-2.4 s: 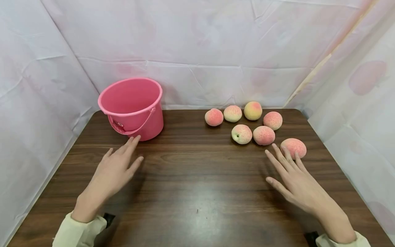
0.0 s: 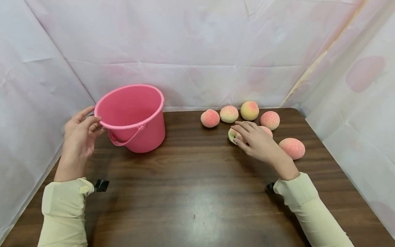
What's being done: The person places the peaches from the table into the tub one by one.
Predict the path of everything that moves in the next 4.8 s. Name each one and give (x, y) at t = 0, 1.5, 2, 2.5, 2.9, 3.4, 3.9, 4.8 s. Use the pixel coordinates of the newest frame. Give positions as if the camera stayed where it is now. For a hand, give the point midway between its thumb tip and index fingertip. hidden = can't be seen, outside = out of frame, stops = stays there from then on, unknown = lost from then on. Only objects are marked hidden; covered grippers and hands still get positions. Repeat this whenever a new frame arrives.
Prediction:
pink plastic bucket: (131, 119) (158, 142) (158, 142) (159, 142) (160, 143) (163, 145) (167, 146) (170, 147)
pink and pale green peach: (238, 136) (237, 135) (236, 135) (234, 137) (233, 138) (232, 139) (231, 140) (230, 132)
left hand: (95, 109) (123, 121) (124, 122) (124, 124) (125, 125) (128, 126) (132, 127) (135, 128)
right hand: (233, 134) (232, 136) (232, 136) (229, 138) (228, 139) (224, 142) (223, 144) (223, 138)

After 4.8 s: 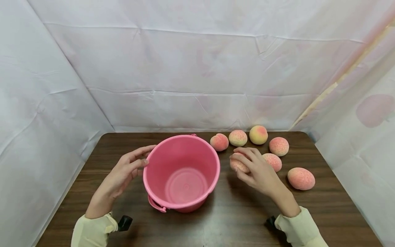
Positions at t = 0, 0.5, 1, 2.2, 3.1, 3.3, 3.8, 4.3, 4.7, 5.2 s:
pink and pale green peach: (240, 163) (237, 156) (224, 150) (191, 168) (192, 176) (193, 177) (196, 180) stops
right hand: (233, 165) (230, 158) (215, 153) (182, 178) (189, 186) (190, 187) (193, 190) (191, 191) (190, 192) (184, 186)

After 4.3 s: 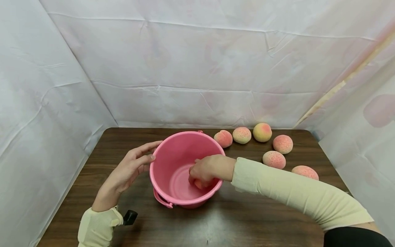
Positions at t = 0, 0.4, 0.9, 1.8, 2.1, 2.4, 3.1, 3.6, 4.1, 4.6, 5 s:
right hand: (196, 188) (195, 188) (189, 182) (181, 158) (187, 147) (195, 135) (210, 125) (213, 126) (212, 129) (213, 132) (213, 134)

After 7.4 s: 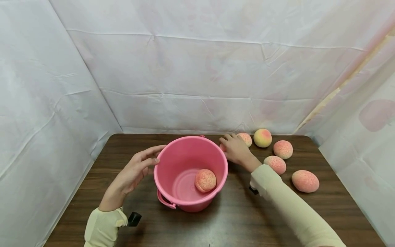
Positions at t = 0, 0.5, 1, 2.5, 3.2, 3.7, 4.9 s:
pink and yellow peach: (228, 146) (228, 143) (229, 138) (210, 138) (199, 153) (195, 161) (192, 167)
right hand: (218, 147) (218, 143) (219, 137) (198, 136) (188, 159) (186, 171) (183, 177)

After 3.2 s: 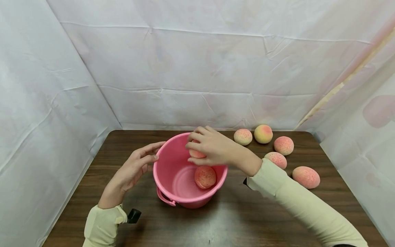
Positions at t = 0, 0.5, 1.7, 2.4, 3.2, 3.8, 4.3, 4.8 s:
pink and yellow peach: (199, 150) (195, 158) (192, 164) (189, 166) (187, 169) stops
right hand: (188, 156) (186, 169) (183, 174) (183, 173) (183, 174) (184, 174) (184, 169) (185, 164)

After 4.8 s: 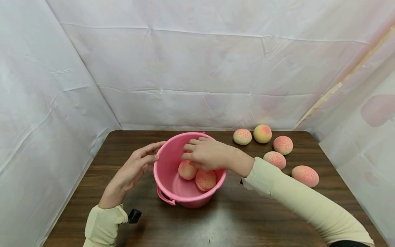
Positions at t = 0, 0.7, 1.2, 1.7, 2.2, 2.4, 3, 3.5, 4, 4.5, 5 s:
right hand: (185, 164) (193, 150) (201, 141) (211, 139) (223, 142) (229, 142) (245, 140) (255, 142) (267, 146) (268, 150) (267, 151)

